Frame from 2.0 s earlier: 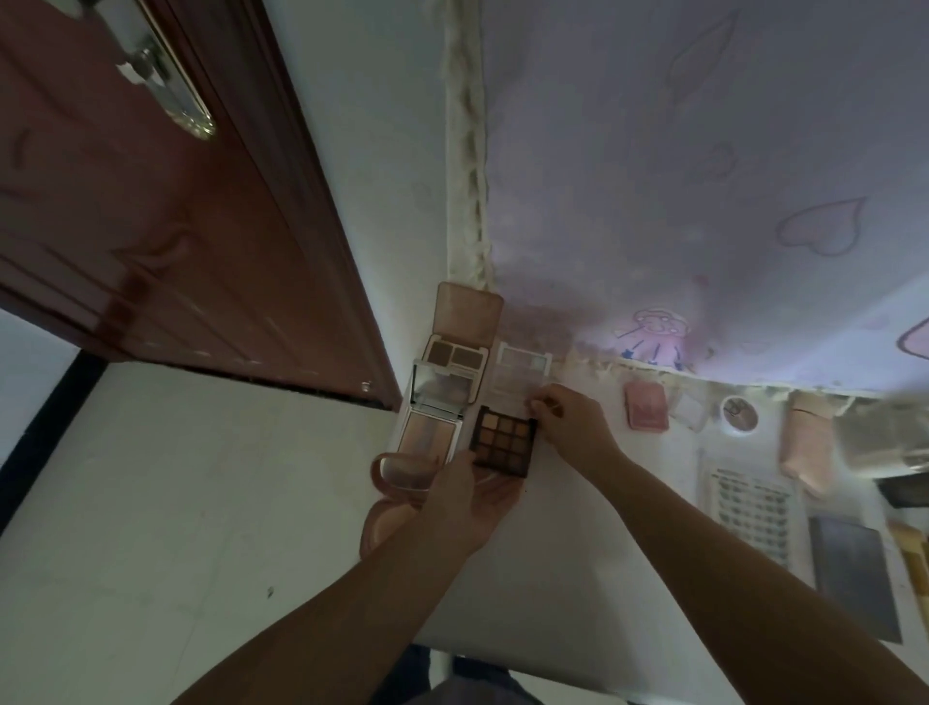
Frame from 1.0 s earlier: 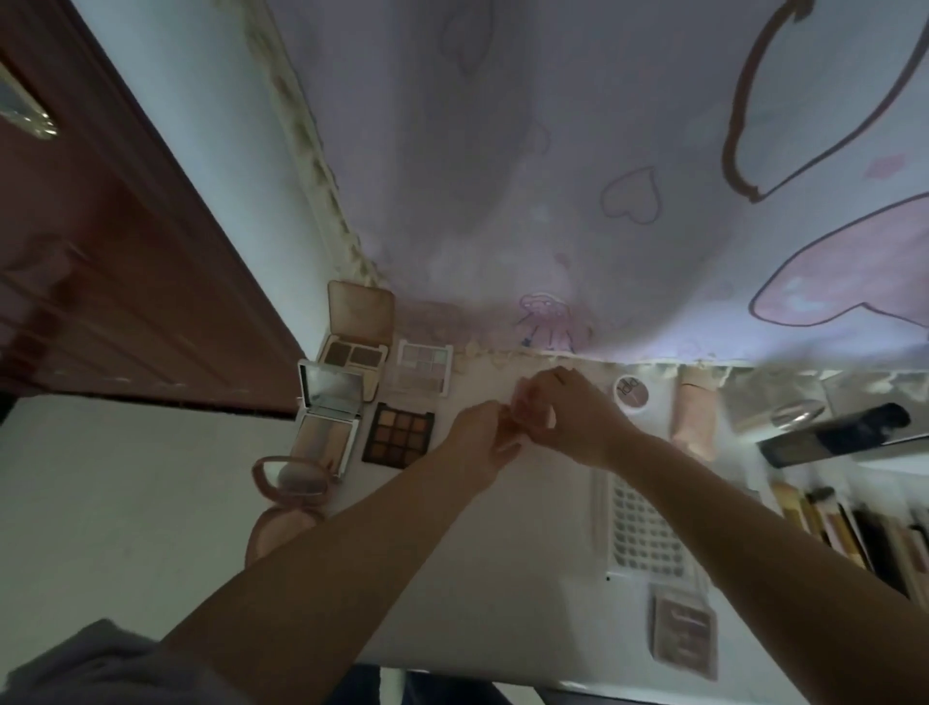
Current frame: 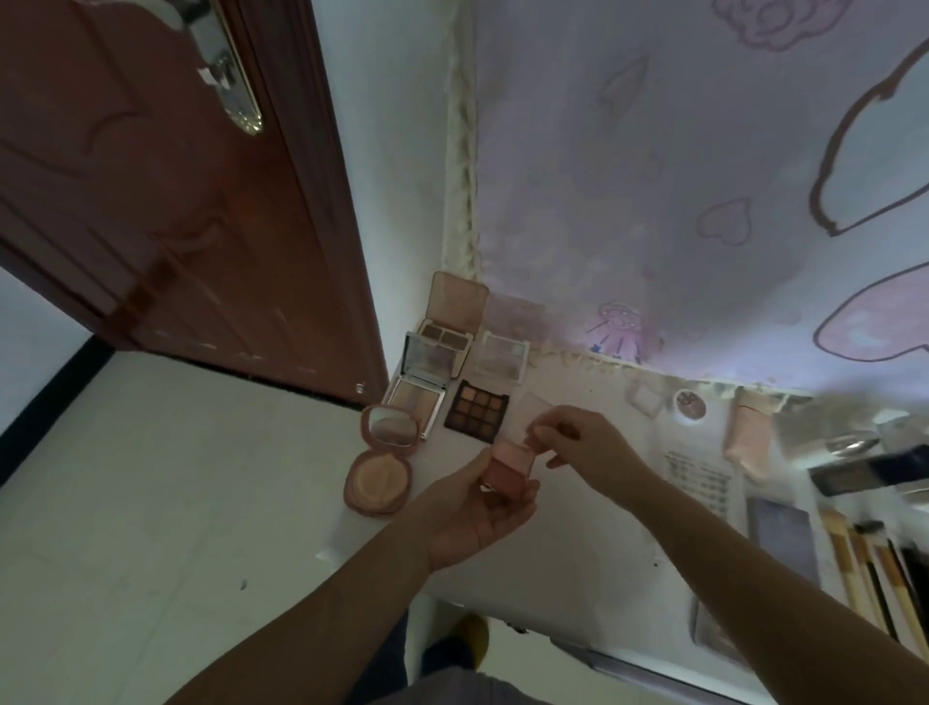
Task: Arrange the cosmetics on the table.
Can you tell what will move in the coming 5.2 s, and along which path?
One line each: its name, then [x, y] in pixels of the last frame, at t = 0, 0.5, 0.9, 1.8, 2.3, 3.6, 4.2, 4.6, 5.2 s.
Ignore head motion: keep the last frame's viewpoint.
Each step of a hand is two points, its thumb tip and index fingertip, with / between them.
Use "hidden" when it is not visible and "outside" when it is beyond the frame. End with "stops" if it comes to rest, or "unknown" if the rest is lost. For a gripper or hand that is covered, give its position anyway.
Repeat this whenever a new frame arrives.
pink blush compact: [508, 467] [438, 470] stops
small clear compact with white powder: [646, 398] [646, 398] [623, 413] [555, 458] [497, 506] [480, 491] stops
four-pan reddish eyeshadow palette: [708, 628] [708, 628] [708, 628] [708, 628] hidden [695, 618] [466, 590] [409, 567] [416, 558]
left hand: [495, 449]/[527, 467] [430, 492]/[432, 484] [557, 468]/[571, 467] [525, 477]/[537, 507] [489, 518]/[500, 522] [684, 594]/[690, 619] [449, 556]/[493, 585] [388, 556]/[411, 565] [397, 571]/[417, 582]
right hand: [536, 428]/[529, 433] [455, 433]/[455, 429] [616, 397]/[612, 394] [567, 441]/[562, 443] [512, 461]/[508, 465] [678, 645]/[686, 605] [510, 516]/[499, 536] [478, 517]/[468, 523] [447, 490]/[447, 494]

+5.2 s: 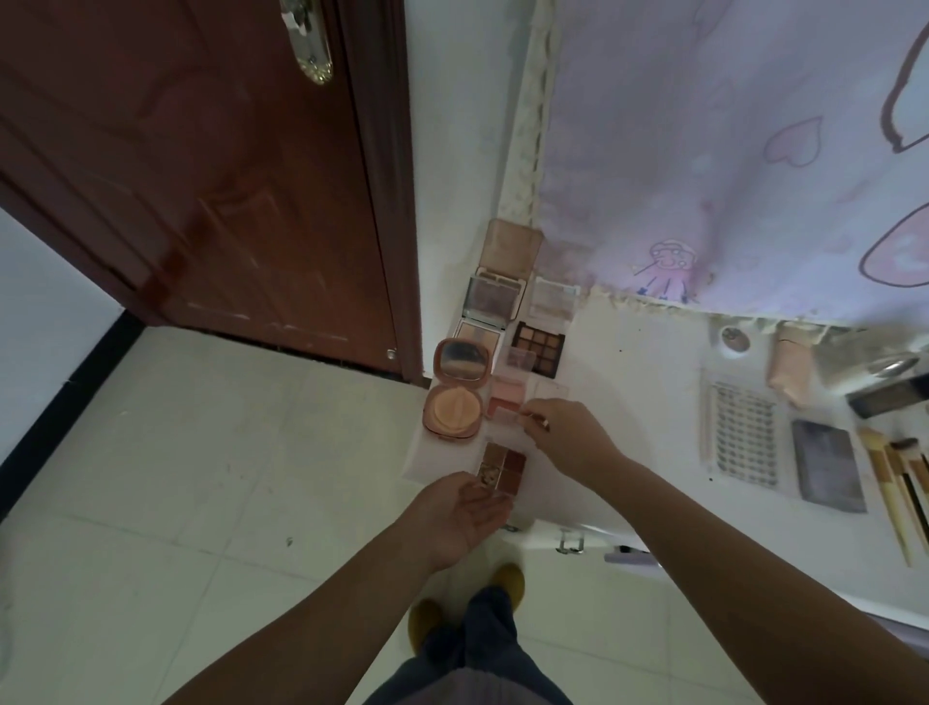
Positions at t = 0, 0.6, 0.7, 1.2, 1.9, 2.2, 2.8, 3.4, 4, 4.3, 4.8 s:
four-pan reddish eyeshadow palette: [501, 470] [498, 454] stops
round three-shade concealer pot: [732, 343] [732, 343] [732, 343] [732, 343] [722, 334] [718, 330] [678, 325] [636, 325] [614, 310] [604, 304] [604, 304]
round lid with black lettering: [734, 339] [734, 339] [734, 339] [734, 339] [728, 330] [725, 326] [689, 324] [703, 330] [637, 316] stops
peach cosmetic tube: [791, 369] [791, 369] [791, 369] [791, 369] [791, 369] [791, 369] [791, 369] [791, 369] [791, 369] [791, 369] [774, 351]
left hand: [482, 483]/[502, 492] [479, 470]/[502, 482] [486, 472]/[506, 488] [613, 426]/[631, 436] [720, 326]/[730, 330] [713, 299]/[740, 329] [677, 297]/[696, 335] [664, 334]/[625, 317] [616, 315]/[594, 283] [649, 336]/[653, 305] [778, 367]/[757, 342]
right hand: [522, 412]/[518, 419] [532, 402]/[526, 385] [541, 401]/[536, 383] [647, 384]/[638, 374] [705, 335]/[717, 329] [717, 317]/[707, 321] [681, 336]/[673, 301] [677, 327]/[679, 316] [632, 325]/[638, 299] [707, 327]/[698, 319] [791, 358]/[780, 352]

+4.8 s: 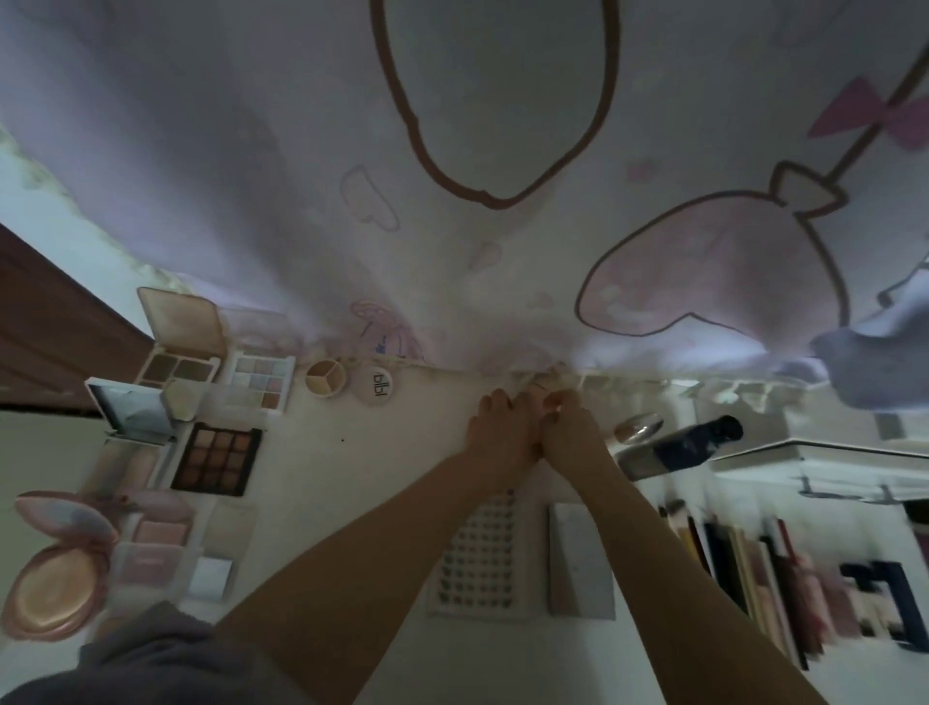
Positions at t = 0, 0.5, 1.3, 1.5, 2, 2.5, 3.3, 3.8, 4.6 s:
peach cosmetic tube: [540, 407] [490, 441] [391, 448] [416, 423] [431, 390] [433, 398] stops
small peach tube cap: [544, 407] [525, 431] [496, 433] [496, 414] [477, 391] stops
false eyelash tray: [480, 554] [480, 554] [480, 554] [480, 554] [480, 554] [477, 546] [382, 582] [398, 518] [403, 504]
left hand: [536, 432]/[522, 398] [468, 459]/[479, 422] [394, 453]/[403, 440] [426, 419]/[429, 410] [423, 400]/[424, 408] [470, 526]/[440, 482] [343, 517]/[376, 508] [256, 475]/[267, 462] [506, 548]/[517, 513]
right hand: [549, 420]/[547, 407] [514, 400]/[515, 440] [492, 426]/[489, 423] [488, 404]/[488, 406] [489, 382]/[488, 393] [523, 491]/[532, 464] [401, 516]/[380, 513] [455, 490]/[432, 479] [563, 541]/[588, 532]

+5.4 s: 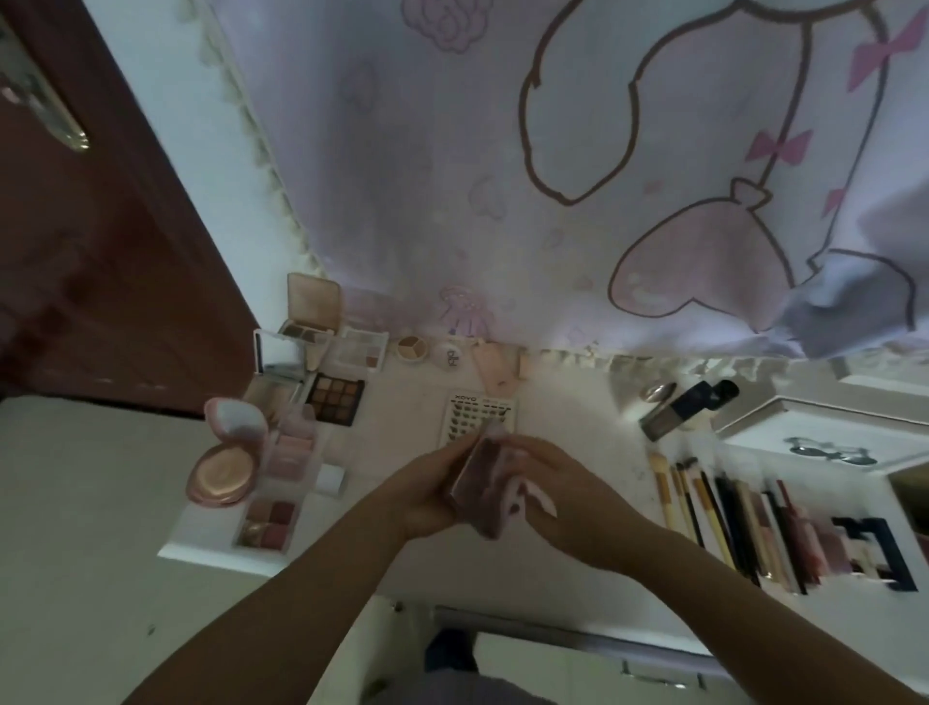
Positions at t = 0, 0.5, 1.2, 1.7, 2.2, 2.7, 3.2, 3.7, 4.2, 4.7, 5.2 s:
gray rectangular powder compact: [486, 483] [411, 521] [385, 532] [371, 534] stops
white cosmetic bottle: [634, 390] [634, 390] [634, 390] [634, 390] [634, 390] [621, 388] [555, 414] [513, 562] [472, 570] [442, 549] [450, 523]
silver bottle cap: [656, 391] [656, 391] [656, 391] [656, 391] [633, 394] [605, 398] [572, 402] [539, 516] [519, 529] [517, 495] [518, 538]
left hand: [487, 434]/[518, 451] [406, 491]/[429, 467] [366, 562]/[378, 562] [354, 550]/[368, 560] [596, 455]/[599, 443] [647, 398]/[630, 388] [580, 422]/[561, 390] [537, 559]/[535, 540] [491, 570]/[496, 549] [455, 530]/[467, 537] [468, 534]/[444, 517]
right hand: [514, 492]/[492, 470] [399, 514]/[417, 501] [398, 468]/[394, 466] [387, 471]/[389, 449] [660, 407]/[645, 390] [642, 370]/[648, 378] [576, 391]/[561, 377] [537, 533]/[499, 510] [516, 539]/[490, 492] [510, 510]/[493, 486] [509, 525]/[516, 525]

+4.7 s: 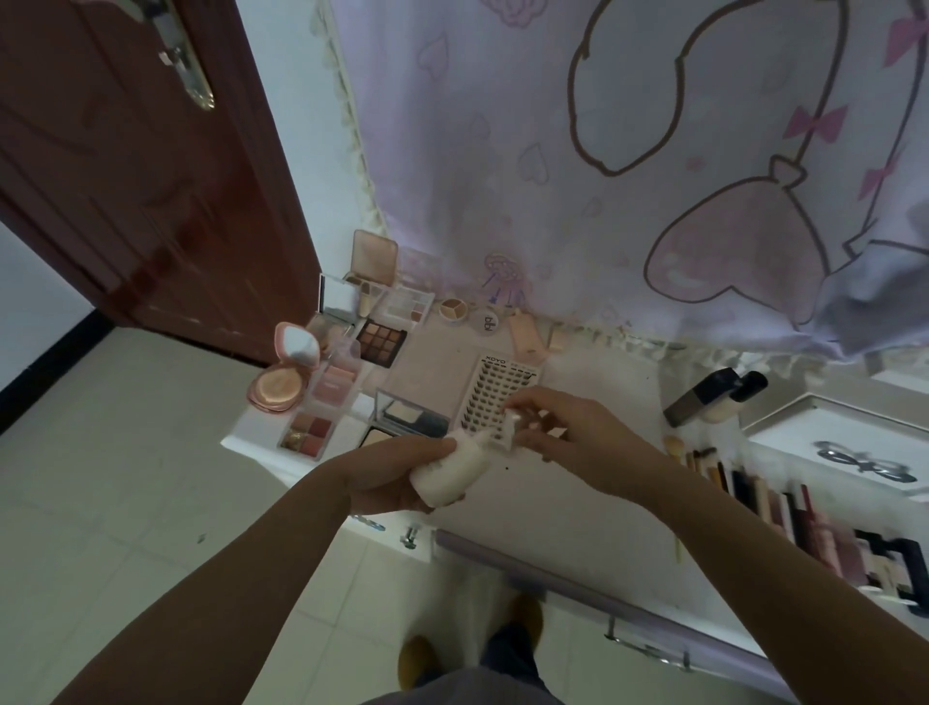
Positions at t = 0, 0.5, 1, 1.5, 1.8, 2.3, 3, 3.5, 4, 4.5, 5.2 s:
white cosmetic bottle: [450, 470] [464, 463] stops
silver bottle cap: [520, 423] [524, 487] [493, 473] stops
square foundation pump bottle: [684, 408] [684, 408] [684, 408] [689, 404] [675, 382] [651, 389] [606, 390] [600, 344] [597, 319] [605, 320] [605, 320]
black square cap: [717, 385] [717, 385] [717, 385] [711, 386] [710, 364] [702, 380] [741, 380] [640, 359] [617, 343] stops
beige foundation bottle: [721, 408] [721, 408] [721, 408] [721, 408] [721, 408] [721, 408] [721, 408] [721, 408] [721, 408] [715, 396] [690, 373]
round black cap with applicator wand: [749, 385] [749, 385] [749, 385] [749, 385] [749, 385] [749, 385] [749, 385] [749, 385] [749, 385] [744, 371] [732, 340]
left hand: [462, 444]/[472, 458] [477, 469]/[458, 452] [497, 452]/[472, 424] [703, 408]/[693, 400] [698, 388]/[681, 380] [684, 404]/[657, 398] [616, 417]/[605, 402] [605, 361]/[595, 345] [596, 339]/[580, 327] [706, 409]/[695, 390] [718, 363]/[713, 396]
right hand: [511, 431]/[498, 408] [516, 471]/[523, 475] [549, 441]/[549, 447] [730, 383]/[706, 364] [709, 365]/[697, 355] [679, 395]/[679, 392] [713, 389]/[699, 385] [634, 369]/[639, 362] [608, 355]/[614, 341] [735, 370]/[732, 368] [713, 318]/[714, 339]

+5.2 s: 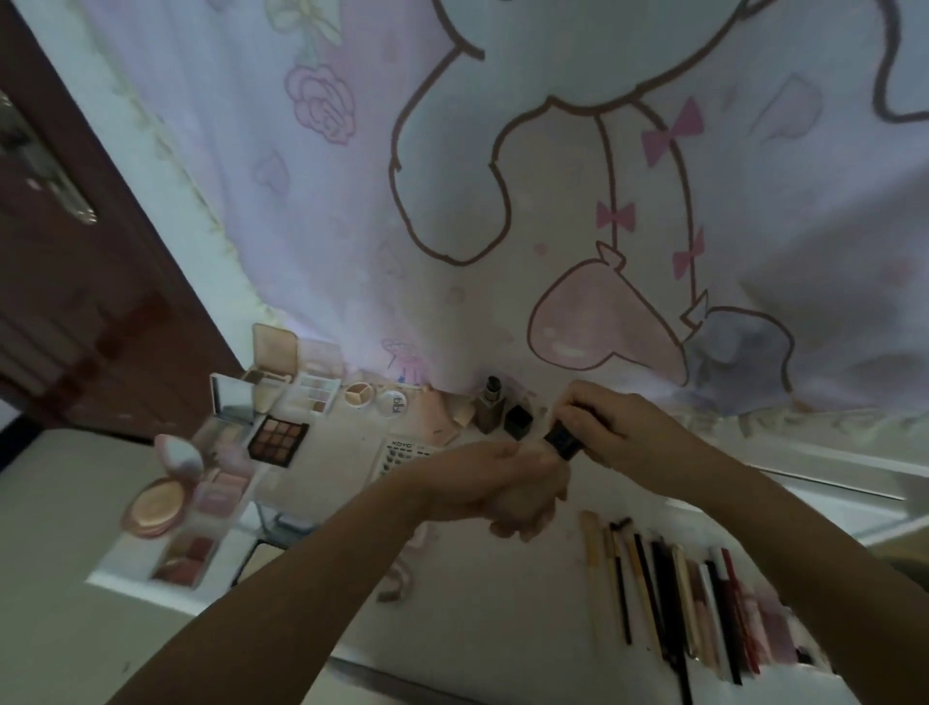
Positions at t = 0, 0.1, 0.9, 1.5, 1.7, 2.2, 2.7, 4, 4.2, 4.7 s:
beige foundation bottle: [534, 472] [510, 466] [492, 479] [491, 469] [487, 465] [485, 461] [488, 466] [549, 435] stops
round black cap with applicator wand: [566, 436] [547, 435] [541, 468] [596, 416] [590, 420] [604, 398] [601, 398] [575, 439] stops
left hand: [560, 459]/[562, 495] [544, 473]/[535, 488] [531, 502]/[515, 467] [530, 496]/[513, 470] [525, 492]/[507, 463] [521, 488]/[505, 458] [522, 493]/[506, 465] [559, 444]/[546, 428] [549, 462]/[526, 442] [583, 545]/[564, 542]
right hand: [555, 409]/[558, 431] [547, 409]/[538, 428] [524, 433]/[542, 471] [589, 404]/[584, 412] [586, 408]/[580, 418] [598, 385]/[595, 398] [597, 386]/[592, 399] [566, 442]/[572, 437] [589, 464]/[589, 448] [609, 551]/[624, 526]

